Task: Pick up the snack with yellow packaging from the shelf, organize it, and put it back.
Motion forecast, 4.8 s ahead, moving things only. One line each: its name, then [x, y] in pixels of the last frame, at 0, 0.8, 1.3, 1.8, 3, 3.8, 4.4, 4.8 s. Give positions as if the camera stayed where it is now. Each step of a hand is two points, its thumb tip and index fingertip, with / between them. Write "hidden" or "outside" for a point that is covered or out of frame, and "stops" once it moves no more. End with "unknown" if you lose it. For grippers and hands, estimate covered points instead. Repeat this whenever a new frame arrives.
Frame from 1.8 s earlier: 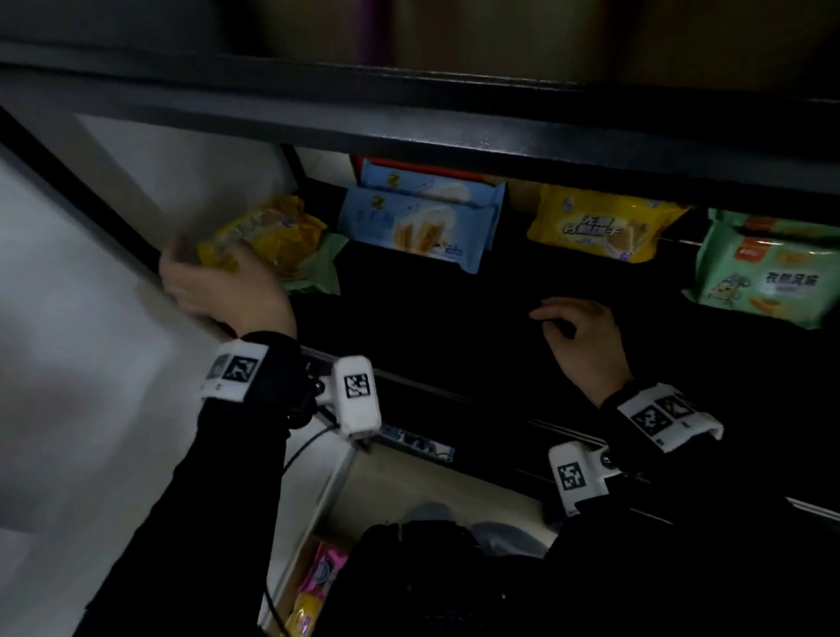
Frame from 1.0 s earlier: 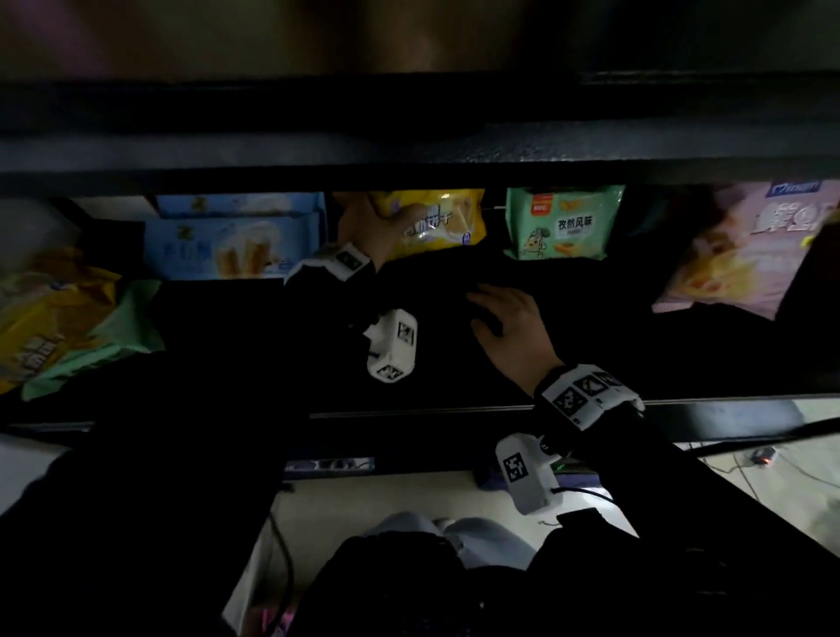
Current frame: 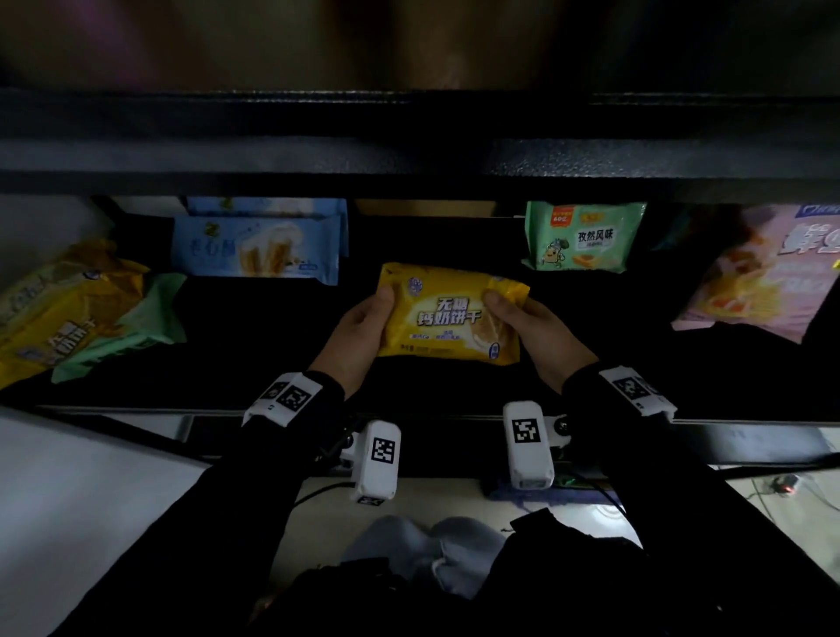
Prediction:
yellow biscuit pack: [450, 314] [445, 272] [441, 279] [437, 260] [449, 260] [450, 275] [438, 304] [437, 288]
left hand: [394, 281]/[421, 295] [394, 234]/[413, 225] [417, 208]/[430, 216] [427, 240]/[438, 240] [420, 311]/[426, 237] [411, 236]/[419, 223] [407, 227]/[431, 226] [422, 252]/[439, 256]
right hand: [482, 293]/[474, 293] [467, 265]/[443, 262] [440, 246]/[432, 243] [441, 251]/[437, 242] [471, 307]/[479, 215] [465, 226]/[454, 214] [468, 233]/[438, 231] [460, 253]/[428, 258]

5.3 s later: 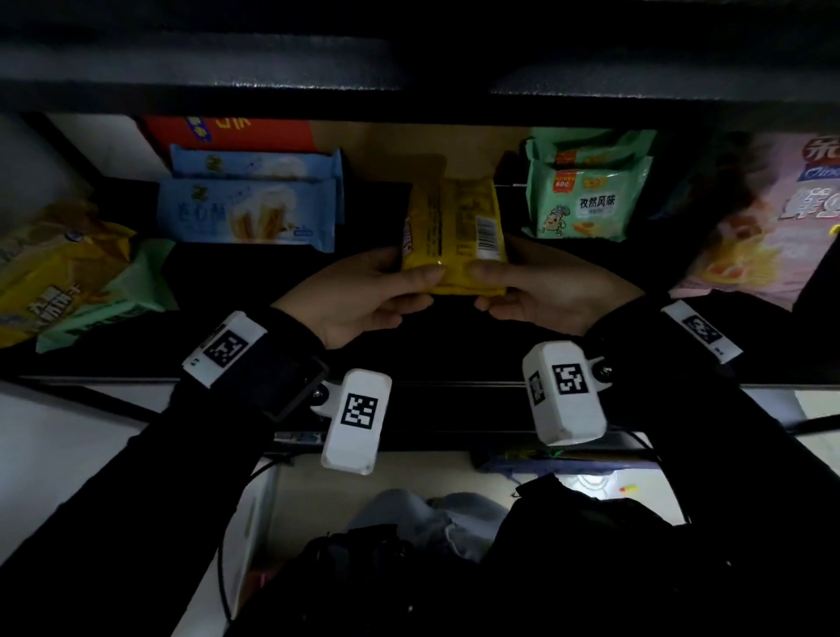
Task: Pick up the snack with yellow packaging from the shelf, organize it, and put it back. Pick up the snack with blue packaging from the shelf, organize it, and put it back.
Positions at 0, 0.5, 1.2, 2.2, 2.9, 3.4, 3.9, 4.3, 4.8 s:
yellow biscuit pack: [454, 236] [461, 237] [453, 241] [452, 182] [454, 183] [446, 178] stops
blue wafer roll pack: [247, 213] [247, 213] [247, 213] [247, 213] [247, 213] [253, 213] [277, 204] [345, 240] [343, 232]
left hand: [439, 270]/[443, 256] [443, 291]/[412, 185] [415, 244]/[401, 232] [435, 188]/[387, 149] [440, 191]/[391, 155] [194, 212]/[167, 200] [236, 236]/[216, 214] [336, 226]/[323, 196] [318, 218]/[323, 189]
right hand: [470, 268]/[454, 238] [493, 255]/[464, 253] [481, 240]/[479, 225] [536, 306]/[522, 295] [533, 308]/[517, 296] [329, 247]/[327, 244] [340, 219]/[347, 215] [390, 289]/[407, 257] [373, 222]/[363, 175]

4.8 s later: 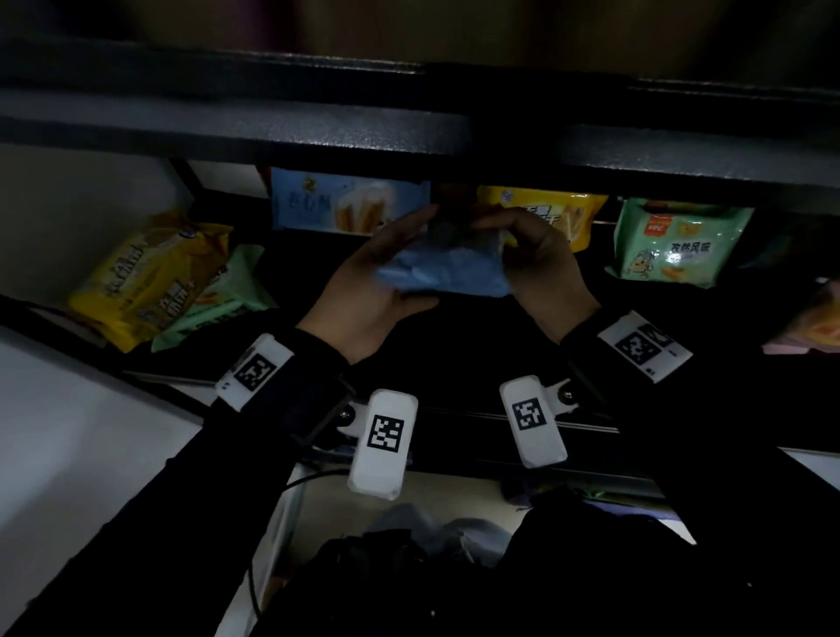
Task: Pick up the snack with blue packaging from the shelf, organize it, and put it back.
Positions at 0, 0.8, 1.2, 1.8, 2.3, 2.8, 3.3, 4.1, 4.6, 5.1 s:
blue wafer roll pack: [444, 263] [452, 298] [447, 304] [444, 324] [433, 281] [458, 259] [463, 285] [459, 319] [427, 278] [419, 260]
left hand: [426, 249]/[437, 223] [443, 251]/[450, 259] [445, 254]/[450, 243] [418, 230]/[428, 224] [436, 255]/[445, 253] [434, 308]/[428, 290] [449, 339]/[447, 217] [375, 245]/[402, 248] [412, 278]/[432, 275] [450, 346]/[438, 278]
right hand: [474, 255]/[473, 211] [451, 284]/[437, 266] [453, 263]/[438, 249] [457, 224]/[442, 220] [433, 248]/[427, 250] [443, 336]/[448, 268] [480, 317]/[462, 306] [478, 302]/[461, 296] [488, 283]/[495, 314] [501, 317]/[477, 305]

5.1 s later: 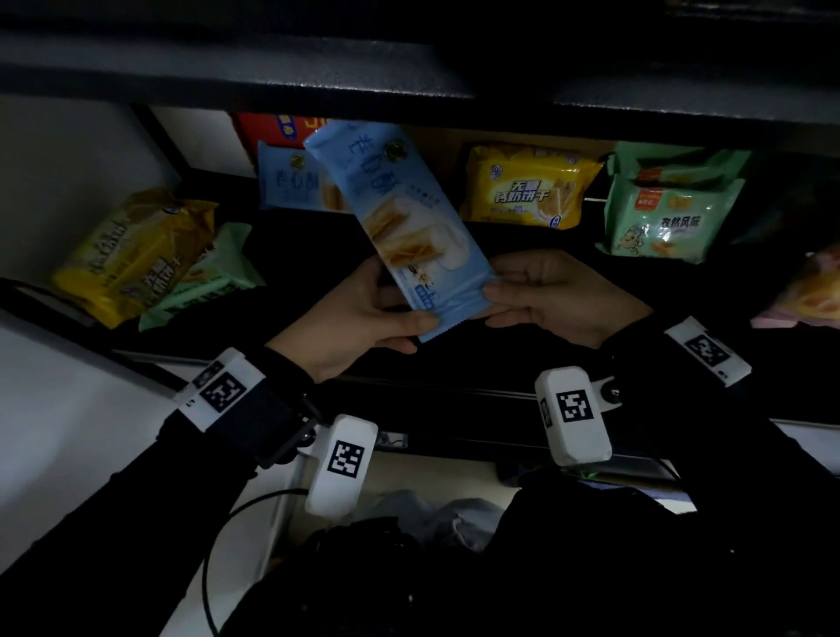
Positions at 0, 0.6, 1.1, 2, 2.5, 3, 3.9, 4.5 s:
blue wafer roll pack: [400, 229] [410, 273] [486, 282] [608, 299] [616, 299] stops
blue wafer roll pack: [322, 180] [322, 180] [322, 180] [322, 180] [339, 186] [352, 191] [380, 263] [375, 298]
left hand: [435, 318]/[425, 252] [408, 274]/[404, 261] [375, 268]/[358, 262] [396, 299]/[407, 295] unknown
right hand: [487, 290]/[464, 279] [480, 260]/[484, 254] [548, 273]/[577, 247] [578, 315]/[575, 281] [436, 317]/[421, 299] [435, 318]/[421, 298] [362, 221]/[355, 219] [390, 186]/[359, 201]

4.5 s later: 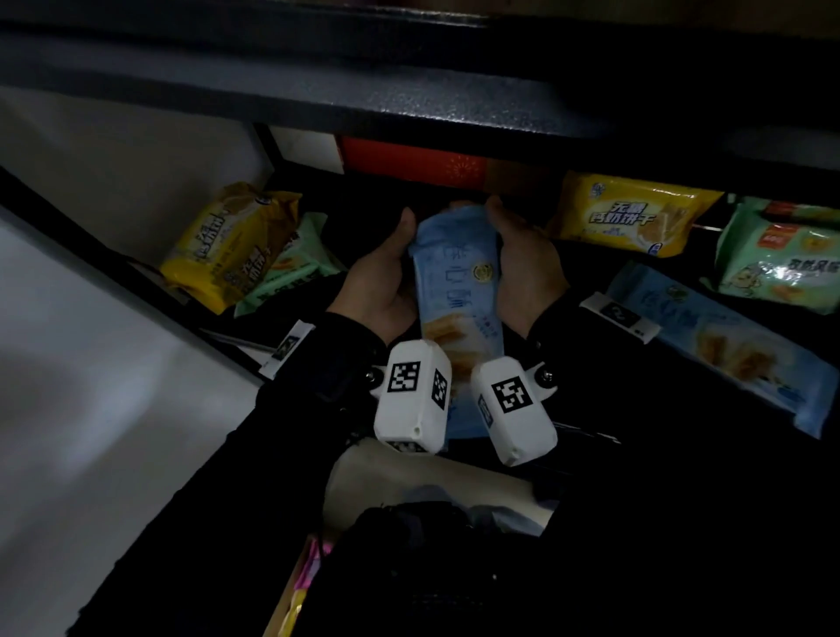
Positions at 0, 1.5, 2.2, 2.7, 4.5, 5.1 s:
blue wafer roll pack: [459, 315] [453, 264] [445, 250] [530, 247] [437, 176] [438, 163]
left hand: [410, 213]/[459, 231] [466, 346]/[421, 239] [367, 224]/[388, 215] [545, 306]/[545, 249] [456, 193]/[459, 192] [554, 281]/[559, 268]
right hand: [487, 199]/[453, 212] [464, 284]/[459, 255] [513, 272]/[533, 240] [545, 256]/[518, 243] [546, 328]/[536, 321] [609, 343]/[599, 331]

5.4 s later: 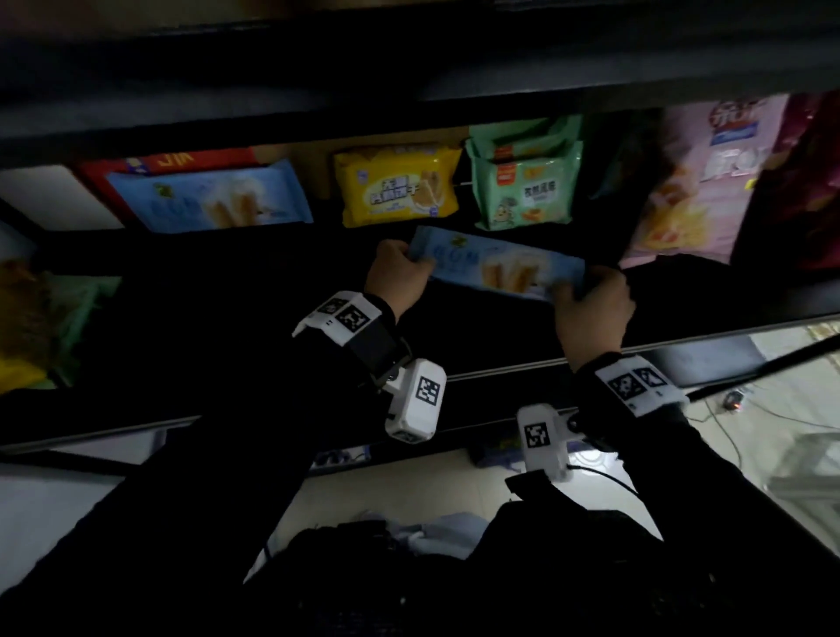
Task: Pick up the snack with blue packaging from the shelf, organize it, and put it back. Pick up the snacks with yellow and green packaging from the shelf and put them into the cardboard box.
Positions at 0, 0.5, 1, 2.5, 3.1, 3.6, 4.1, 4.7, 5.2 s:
blue wafer roll pack: [496, 265] [363, 256] [220, 218] [240, 228] [240, 228] [240, 228] hidden hidden hidden
yellow biscuit packs: [21, 326] [21, 326] [21, 326] outside [61, 323] [132, 348] outside outside outside
green snack pack: [79, 315] [79, 315] [79, 315] [79, 315] [77, 283] [159, 289] outside outside outside
left hand: [430, 254]/[417, 256] [272, 261]/[264, 250] [194, 348]/[201, 326] outside outside [91, 379]/[52, 351] outside outside outside
right hand: [565, 286]/[591, 275] [427, 259]/[436, 256] [276, 222]/[292, 206] [75, 288]/[91, 290] [49, 310]/[77, 299] [166, 328]/[147, 307] outside outside outside/[305, 628]

